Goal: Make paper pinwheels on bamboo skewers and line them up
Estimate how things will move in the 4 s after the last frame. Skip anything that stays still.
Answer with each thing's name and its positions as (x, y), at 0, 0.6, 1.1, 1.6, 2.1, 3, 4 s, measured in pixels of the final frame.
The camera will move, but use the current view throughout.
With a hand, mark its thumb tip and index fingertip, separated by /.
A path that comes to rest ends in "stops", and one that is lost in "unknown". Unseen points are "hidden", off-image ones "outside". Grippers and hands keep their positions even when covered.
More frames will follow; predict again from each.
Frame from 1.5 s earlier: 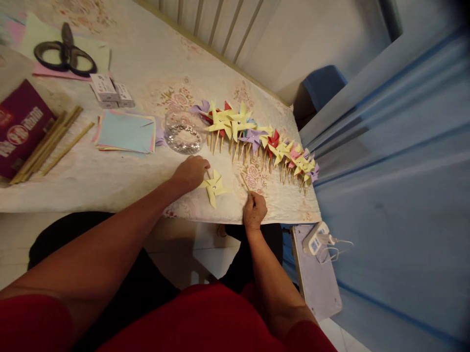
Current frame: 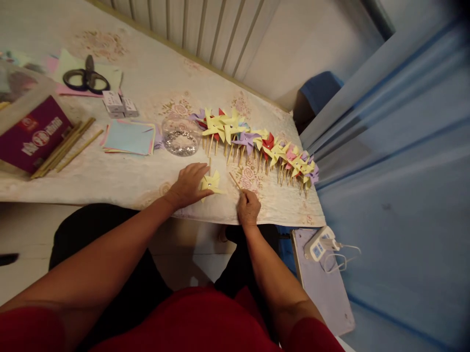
short bamboo stick: (236, 184) (230, 188) (229, 189) (226, 192) (223, 190) (223, 192) (240, 183)
right hand: (244, 194)/(239, 192) (241, 192)/(236, 191) (243, 192)/(238, 193) (238, 193)/(234, 193) (236, 193)/(230, 192) (235, 193)/(230, 194) (250, 190)/(245, 189)

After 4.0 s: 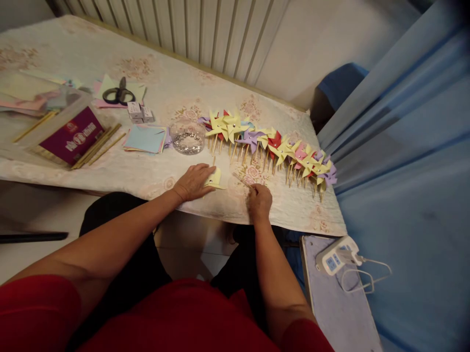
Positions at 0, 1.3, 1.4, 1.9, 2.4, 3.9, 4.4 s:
yellow paper pinwheel on a skewer: (214, 180) (211, 182) (211, 183) (205, 183) (198, 183) (201, 182) (202, 181)
short bamboo stick: (243, 182) (242, 175) (243, 176) (244, 176) (247, 181) (216, 192) (210, 191)
left hand: (215, 188)/(216, 169) (216, 166)/(215, 162) (217, 167)/(217, 162) (217, 180)/(221, 184) (191, 173)/(192, 168) (199, 189)/(200, 182) (199, 188)/(200, 182)
right hand: (253, 189)/(248, 188) (251, 185)/(247, 183) (252, 185)/(247, 183) (253, 184)/(248, 184) (254, 189)/(249, 183) (232, 200)/(224, 196) (226, 200)/(218, 195)

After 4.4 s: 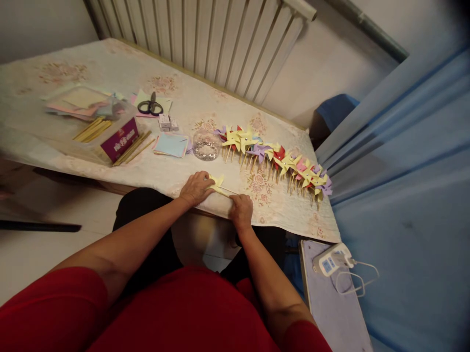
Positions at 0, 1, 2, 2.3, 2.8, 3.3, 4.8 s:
short bamboo stick: (222, 193) (223, 192) (222, 191) (222, 190) (222, 191) (222, 190) (249, 191)
left hand: (214, 190)/(214, 184) (214, 189)/(214, 184) (215, 185)/(213, 180) (215, 185)/(214, 180) (215, 186)/(214, 181) (215, 186)/(214, 182) (199, 180)/(198, 176)
right hand: (237, 201)/(229, 197) (236, 201)/(229, 197) (234, 199)/(229, 195) (234, 198)/(230, 194) (234, 198)/(229, 195) (235, 197)/(230, 194) (260, 200)/(256, 196)

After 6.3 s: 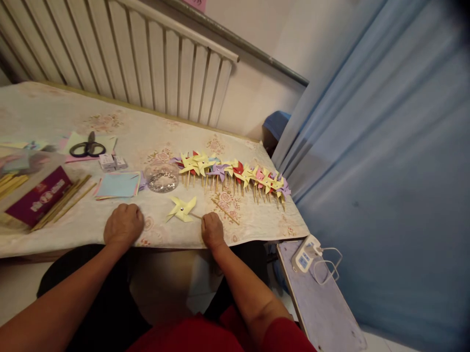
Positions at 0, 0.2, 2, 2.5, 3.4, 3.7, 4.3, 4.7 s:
yellow paper pinwheel on a skewer: (182, 209) (182, 208) (182, 208) (182, 208) (188, 202) (197, 194) (229, 188) (243, 178)
right hand: (205, 219)/(202, 222) (205, 220)/(202, 222) (204, 218)/(202, 222) (204, 218)/(202, 222) (206, 217)/(204, 220) (214, 213)/(210, 215) (237, 209)/(234, 209) (241, 201)/(239, 200)

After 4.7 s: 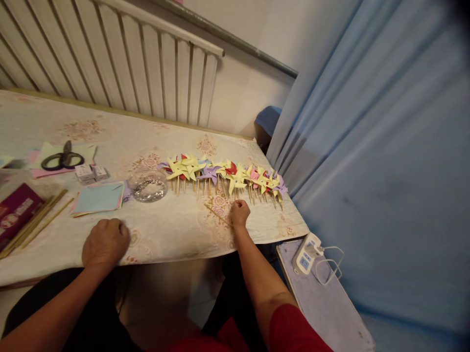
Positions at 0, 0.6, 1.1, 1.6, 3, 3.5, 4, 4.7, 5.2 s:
yellow paper pinwheel on a skewer: (236, 180) (234, 173) (233, 173) (234, 172) (228, 172) stops
right hand: (236, 204)/(234, 203) (231, 196)/(228, 196) (230, 193)/(227, 193) (231, 191)/(229, 191) (230, 191)/(227, 192) (230, 201)/(227, 202) (229, 206)/(228, 195) (226, 206)/(223, 198) (225, 206)/(223, 198)

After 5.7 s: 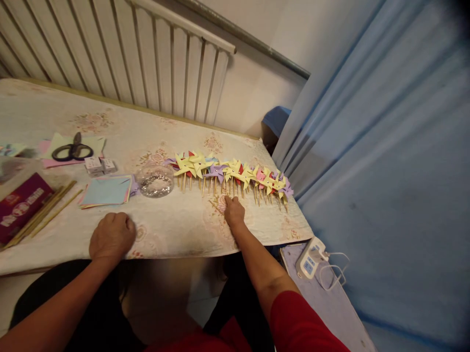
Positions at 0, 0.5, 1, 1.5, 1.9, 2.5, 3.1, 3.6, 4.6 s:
right hand: (229, 205)/(226, 197) (229, 205)/(226, 198) (232, 203)/(229, 200) (225, 213)/(225, 215) stops

